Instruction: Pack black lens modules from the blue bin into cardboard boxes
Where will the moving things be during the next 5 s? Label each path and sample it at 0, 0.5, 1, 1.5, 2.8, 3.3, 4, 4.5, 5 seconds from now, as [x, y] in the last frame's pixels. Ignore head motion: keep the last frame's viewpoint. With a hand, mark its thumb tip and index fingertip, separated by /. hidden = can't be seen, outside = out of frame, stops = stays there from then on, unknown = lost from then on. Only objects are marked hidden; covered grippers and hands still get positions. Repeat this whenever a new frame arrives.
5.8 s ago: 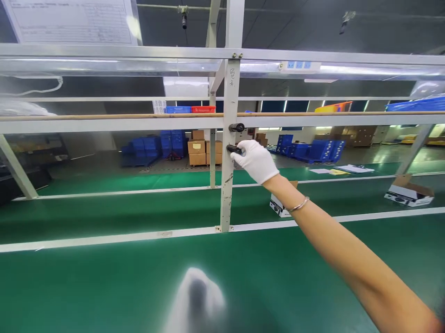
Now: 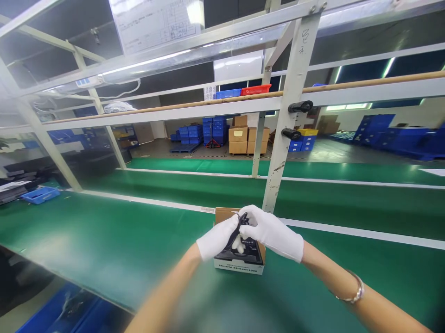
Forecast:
black lens module with cable: [241, 231] [239, 245] hidden hidden hidden hidden hidden hidden hidden
black lens module with cable: hidden hidden hidden hidden hidden hidden [254, 264] [243, 255] [255, 274]
open white cardboard box: [239, 245] [238, 243] [256, 245] [310, 202] [390, 209] stops
left hand: [236, 217]/[243, 240] [235, 254]/[233, 254] [241, 253]/[244, 250] [259, 269]/[258, 259] unknown
right hand: [244, 226]/[236, 214] [251, 257]/[249, 253] [269, 281]/[267, 276] [308, 219]/[310, 216] unknown

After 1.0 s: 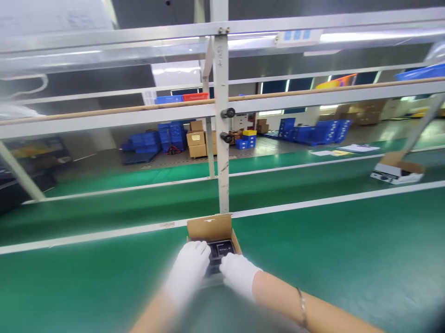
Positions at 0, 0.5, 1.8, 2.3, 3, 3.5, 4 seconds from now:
black lens module with cable: hidden hidden hidden outside [210, 274] [198, 270] [209, 287]
open white cardboard box: [214, 250] [253, 193] [296, 188] stops
left hand: [203, 263]/[206, 258] [223, 271]/[221, 260] unknown
right hand: [232, 280]/[230, 274] [256, 207]/[257, 204] outside outside [231, 146]/[236, 138] [216, 192]/[222, 191] [209, 295]/[205, 291]

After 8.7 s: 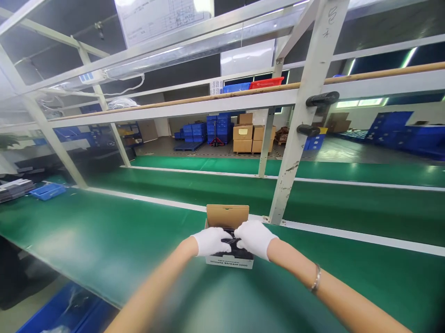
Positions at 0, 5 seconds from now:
open white cardboard box: [229, 239] outside

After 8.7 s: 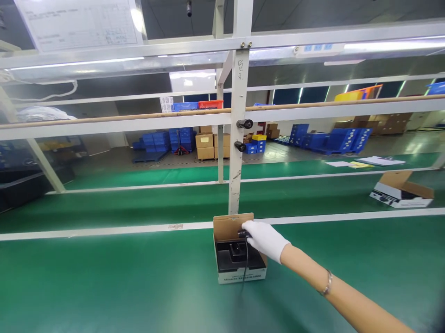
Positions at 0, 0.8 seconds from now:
black lens module with cable: [245, 234] [244, 246]
right hand: [251, 237]/[246, 233] [253, 249]/[250, 249]

